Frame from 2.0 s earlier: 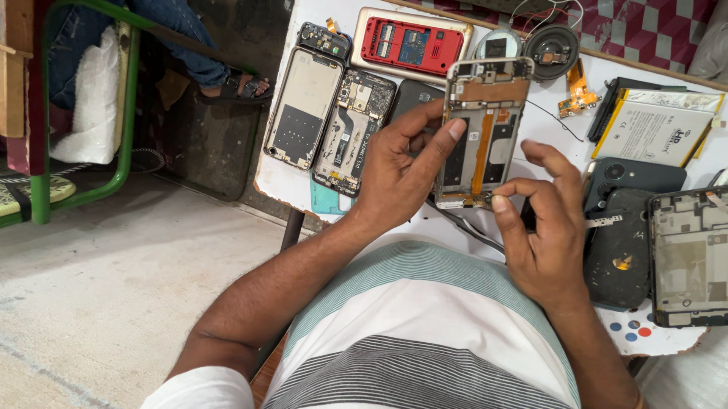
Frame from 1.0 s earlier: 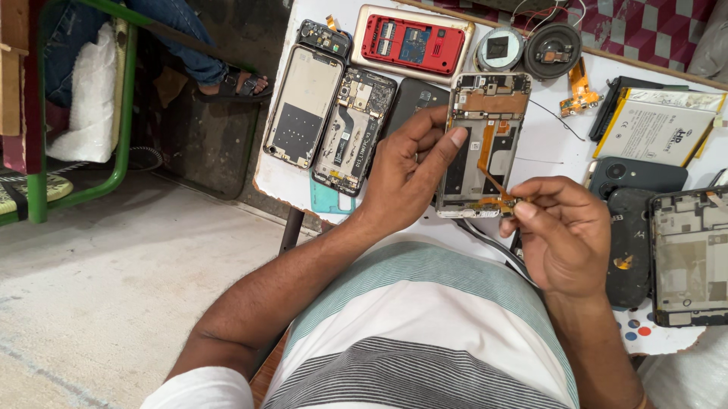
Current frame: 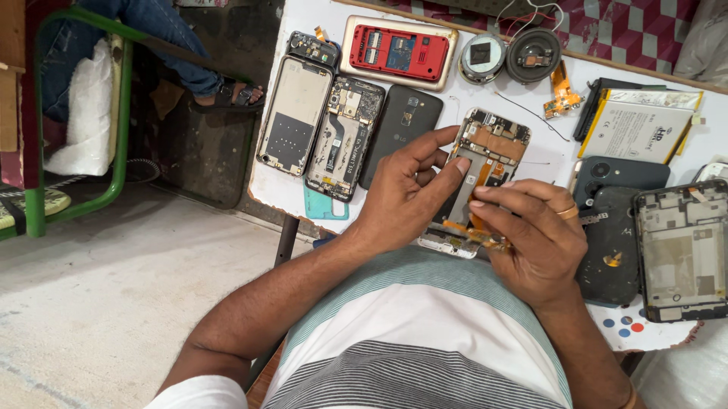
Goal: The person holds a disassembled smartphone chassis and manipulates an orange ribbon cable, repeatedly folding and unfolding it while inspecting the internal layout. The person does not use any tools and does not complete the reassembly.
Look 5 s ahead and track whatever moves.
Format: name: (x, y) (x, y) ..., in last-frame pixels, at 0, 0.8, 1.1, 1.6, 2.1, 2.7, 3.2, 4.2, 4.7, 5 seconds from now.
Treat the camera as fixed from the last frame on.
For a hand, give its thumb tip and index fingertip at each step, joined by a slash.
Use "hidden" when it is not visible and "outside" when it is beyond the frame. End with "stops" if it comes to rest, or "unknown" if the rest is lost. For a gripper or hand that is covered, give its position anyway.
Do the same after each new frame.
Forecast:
white smartphone chassis with copper shield: (473, 184) (458, 168) (450, 166) (440, 183) (447, 180) (452, 186) stops
long orange ribbon cable with small board: (475, 216) (586, 188) (572, 178) (563, 174) (520, 186) (475, 187) (461, 192) (473, 197) (465, 180) (462, 182)
left hand: (461, 165)/(465, 130) (440, 152)/(444, 118) (434, 147)/(438, 114) (431, 175)/(454, 168) (436, 192)/(444, 138) (461, 164)/(468, 161) (464, 182)/(467, 177) (422, 143)/(430, 146) (440, 153)/(440, 118) (428, 148)/(426, 116)
right hand: (477, 219)/(475, 204) (565, 197)/(581, 181) (549, 191)/(577, 174) (542, 183)/(548, 172) (526, 195)/(526, 177) (491, 229)/(495, 187) (494, 215)/(501, 176) (503, 206)/(512, 182) (502, 204)/(513, 185) (502, 206)/(510, 189)

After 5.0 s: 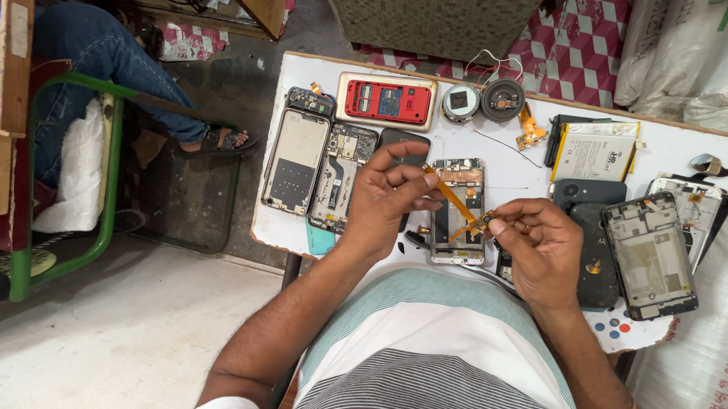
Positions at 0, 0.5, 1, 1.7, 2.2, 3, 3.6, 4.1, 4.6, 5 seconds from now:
long orange ribbon cable with small board: (462, 207) (479, 195) (483, 188) (480, 197) (472, 203) (483, 205) (462, 195) (460, 187) (445, 175) (443, 174)
left hand: (430, 179)/(425, 152) (427, 172)/(433, 170) (421, 167)/(419, 137) (468, 213)/(468, 202) (466, 218)/(463, 218) (411, 170)/(413, 156) (456, 218)/(455, 208) (455, 212)/(439, 203) (444, 199)/(434, 180) (445, 201)/(428, 148)
right hand: (498, 225)/(503, 210) (521, 211)/(522, 197) (533, 195)/(529, 177) (500, 213)/(494, 209) (486, 222)/(487, 200) (504, 215)/(511, 208) (484, 228)/(487, 229) (514, 211)/(517, 191) (581, 153)/(591, 122) (587, 156)/(599, 120)

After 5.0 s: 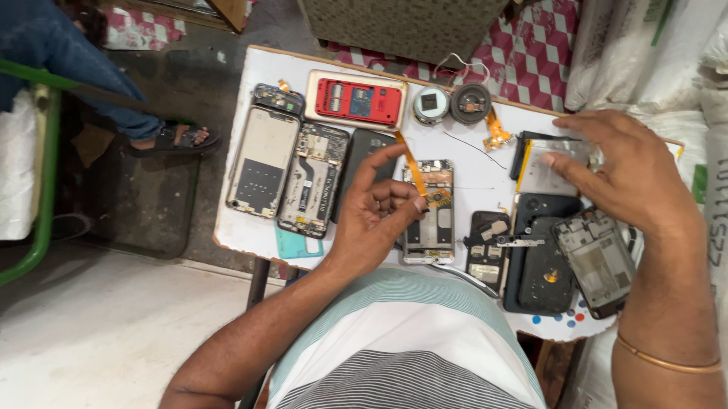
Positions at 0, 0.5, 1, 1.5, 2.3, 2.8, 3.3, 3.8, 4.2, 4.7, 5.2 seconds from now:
long orange ribbon cable with small board: (417, 177) (425, 179) (441, 199) (440, 218) (437, 213) (451, 195) (446, 198) (460, 215) (450, 208) (459, 211) (460, 224)
left hand: (420, 205)/(403, 151) (432, 216)/(434, 191) (446, 234)/(447, 193) (402, 190)/(403, 152) (393, 176)/(401, 157) (422, 177)/(423, 148) (432, 213)/(422, 207) (446, 236)/(449, 203) (434, 221)/(438, 217) (443, 233)/(445, 231) (446, 248)/(444, 251)
right hand: (552, 161)/(563, 126) (600, 242)/(620, 202) (470, 234)/(466, 223) (478, 231)/(470, 231) (476, 231)/(472, 232) (480, 226)/(475, 227) (469, 233)/(482, 208) (474, 216)/(475, 212) (456, 222)/(451, 203) (460, 216)/(456, 210) (481, 203)/(479, 207)

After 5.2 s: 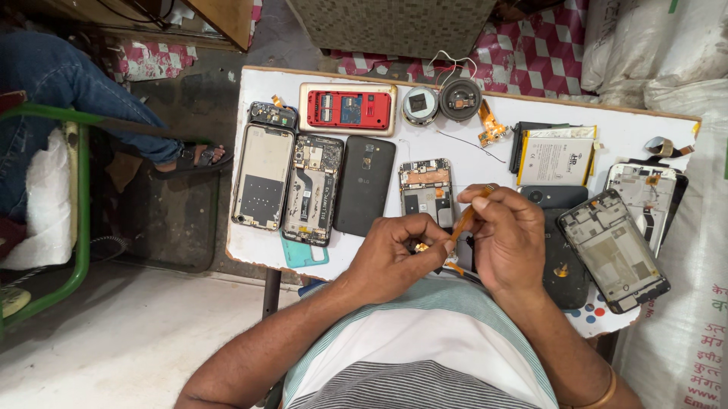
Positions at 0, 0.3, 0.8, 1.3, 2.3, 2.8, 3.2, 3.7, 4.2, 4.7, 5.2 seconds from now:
long orange ribbon cable with small board: (461, 225) (461, 226) (467, 223) (468, 224) (456, 200) (452, 197) (447, 221) (464, 224) (467, 224) (462, 219) (466, 225)
left hand: (446, 250)/(445, 253) (450, 250)/(446, 256) (453, 244)/(457, 243) (453, 246)/(458, 245) (442, 228)/(455, 208) (432, 226)/(436, 177) (441, 235)/(439, 177) (447, 252)/(452, 188) (449, 253)/(455, 192) (442, 245)/(445, 192) (448, 251)/(458, 202)
right hand: (482, 202)/(481, 206) (490, 197)/(481, 192) (505, 188)/(487, 181) (501, 191)/(486, 186) (498, 197)/(462, 184) (456, 225)/(449, 205) (458, 227)/(458, 219) (476, 209)/(476, 202) (502, 182)/(497, 177) (498, 184)/(486, 170) (493, 188)/(486, 181)

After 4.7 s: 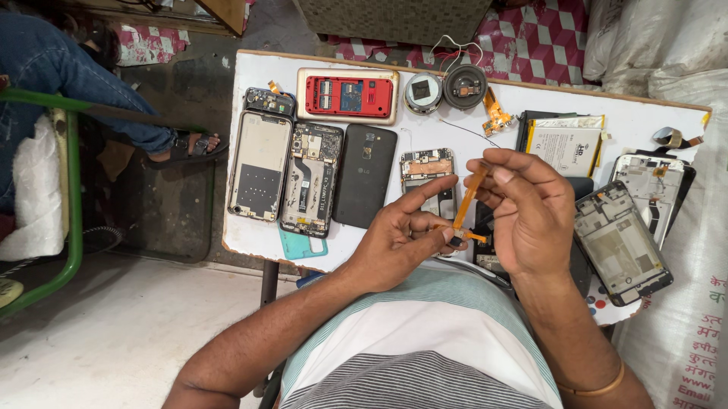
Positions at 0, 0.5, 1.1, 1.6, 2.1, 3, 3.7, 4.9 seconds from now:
long orange ribbon cable with small board: (465, 207) (470, 213) (473, 218) (479, 224) (464, 207) (454, 203) (457, 214) (443, 192)
left hand: (445, 233)/(448, 179) (451, 240)/(462, 190) (455, 243)/(463, 233) (458, 251)/(466, 241) (454, 221)/(476, 228) (442, 224)/(430, 201) (443, 236)/(446, 233) (412, 197)/(400, 154)
right hand: (503, 171)/(492, 156) (498, 175)/(491, 167) (491, 170)/(484, 163) (497, 172)/(489, 170) (493, 190)/(489, 185) (478, 207)/(480, 196) (493, 190)/(482, 179) (502, 182)/(522, 162)

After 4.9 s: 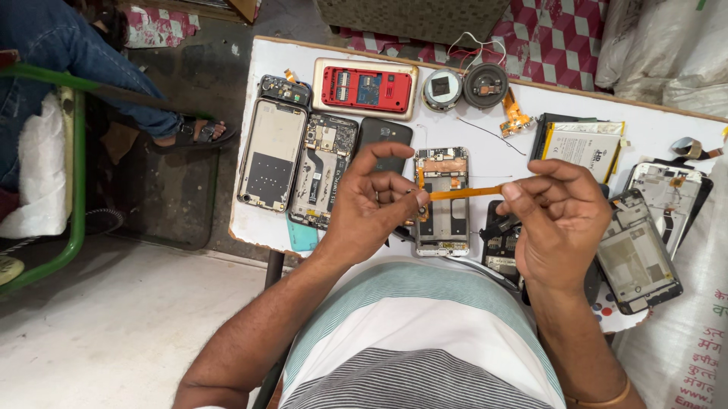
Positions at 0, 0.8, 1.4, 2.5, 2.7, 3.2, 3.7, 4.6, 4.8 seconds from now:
white smartphone chassis with copper shield: (441, 201) (441, 201) (441, 201) (441, 201) (441, 201) (441, 201) (441, 201) (437, 211) (434, 220)
long orange ribbon cable with small board: (453, 194) (459, 199) (446, 200) (444, 139) (444, 130) (436, 133) (428, 128) (435, 128) (435, 128)
short wide orange flex circuit: (515, 118) (515, 118) (515, 118) (515, 118) (515, 118) (515, 118) (508, 103) (550, 128) (517, 192)
small red phone body: (366, 89) (366, 89) (366, 89) (366, 89) (348, 82) stops
left hand: (422, 198)/(411, 155) (426, 202)/(428, 151) (440, 212)/(445, 151) (427, 139)/(417, 100) (422, 119)/(411, 91) (425, 143)/(421, 126) (422, 179)/(413, 157) (438, 190)/(440, 163) (467, 208)/(480, 156)
right hand: (512, 187)/(533, 168) (535, 193)/(548, 186) (457, 216)/(461, 199) (497, 148)/(505, 148) (487, 133)/(507, 117) (460, 147)/(446, 131) (467, 150)/(446, 127) (549, 150)/(560, 138) (529, 196)/(526, 182)

